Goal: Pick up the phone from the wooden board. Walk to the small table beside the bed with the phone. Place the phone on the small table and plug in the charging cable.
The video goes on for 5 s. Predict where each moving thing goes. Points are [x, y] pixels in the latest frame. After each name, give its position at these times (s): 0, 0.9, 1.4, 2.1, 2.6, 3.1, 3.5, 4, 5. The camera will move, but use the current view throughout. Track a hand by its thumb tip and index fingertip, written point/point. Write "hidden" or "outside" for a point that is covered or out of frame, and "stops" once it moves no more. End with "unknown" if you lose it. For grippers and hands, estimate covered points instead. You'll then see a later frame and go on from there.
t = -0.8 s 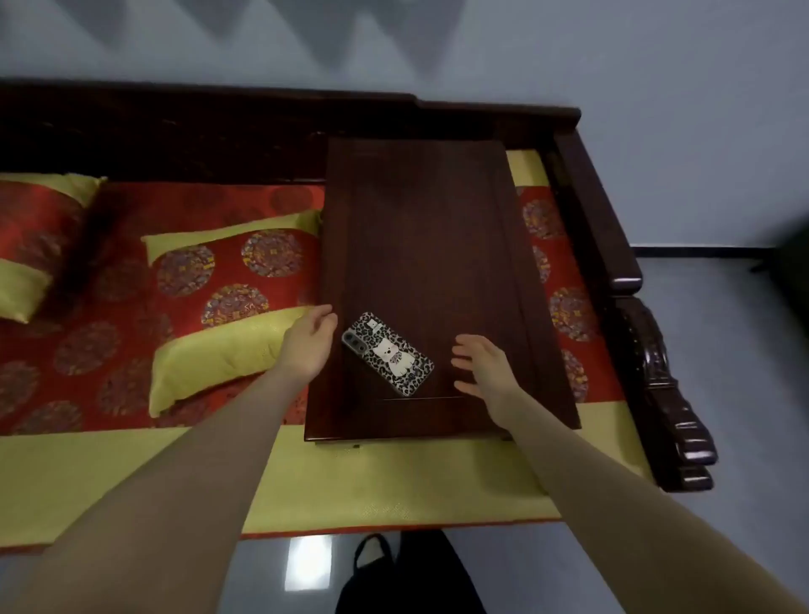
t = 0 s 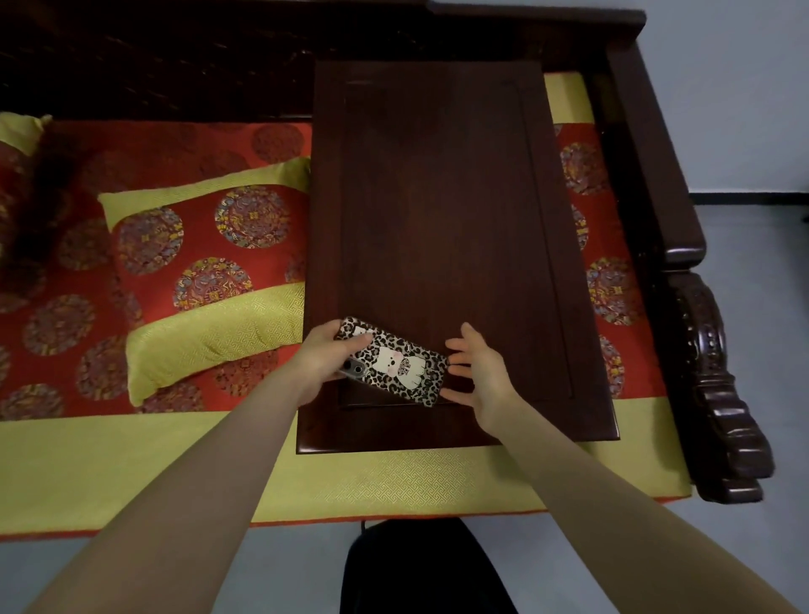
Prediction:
phone in leopard-print case: [392, 362] [27, 558] outside hidden hidden hidden outside outside outside
left hand: [372, 334]/[367, 332] outside/[27, 499] outside unknown
right hand: [459, 330]/[443, 344] [168, 519]/[93, 437] outside unknown

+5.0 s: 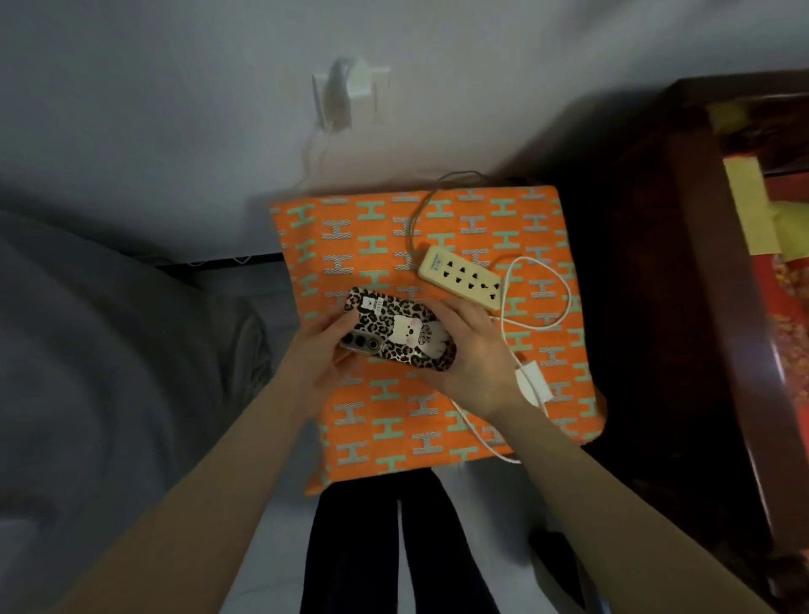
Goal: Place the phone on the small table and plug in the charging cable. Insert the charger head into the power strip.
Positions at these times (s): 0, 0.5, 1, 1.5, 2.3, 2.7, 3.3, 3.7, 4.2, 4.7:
phone in leopard-print case: [398, 329] [375, 312] [377, 315] [382, 317] [389, 324] [385, 325] [381, 332] [381, 341] stops
white charging cable: [508, 322] [508, 322] [483, 317] [486, 315] [486, 318] [485, 318] [458, 326] [461, 319] [457, 316] [453, 311]
white charger head: [533, 384] [533, 384] [533, 384] [533, 384] [533, 384] [533, 384] [520, 377] [533, 293] [487, 264] [475, 270]
left hand: [359, 315]/[363, 310] [352, 303]/[351, 288] [351, 300]/[367, 300] [357, 306]/[372, 304] [362, 309]/[368, 307] [363, 306]/[362, 300] [386, 295]/[344, 306] [452, 295]/[462, 248] [439, 293]/[442, 248] [441, 297]/[441, 253]
right hand: [412, 367]/[429, 297] [456, 329]/[469, 305] [518, 339]/[517, 352] [450, 347]/[441, 353] [453, 352]/[454, 365] [455, 358]/[459, 373] [499, 382]/[522, 357] [522, 296]/[529, 275] [478, 274]/[495, 261] [472, 278]/[484, 264]

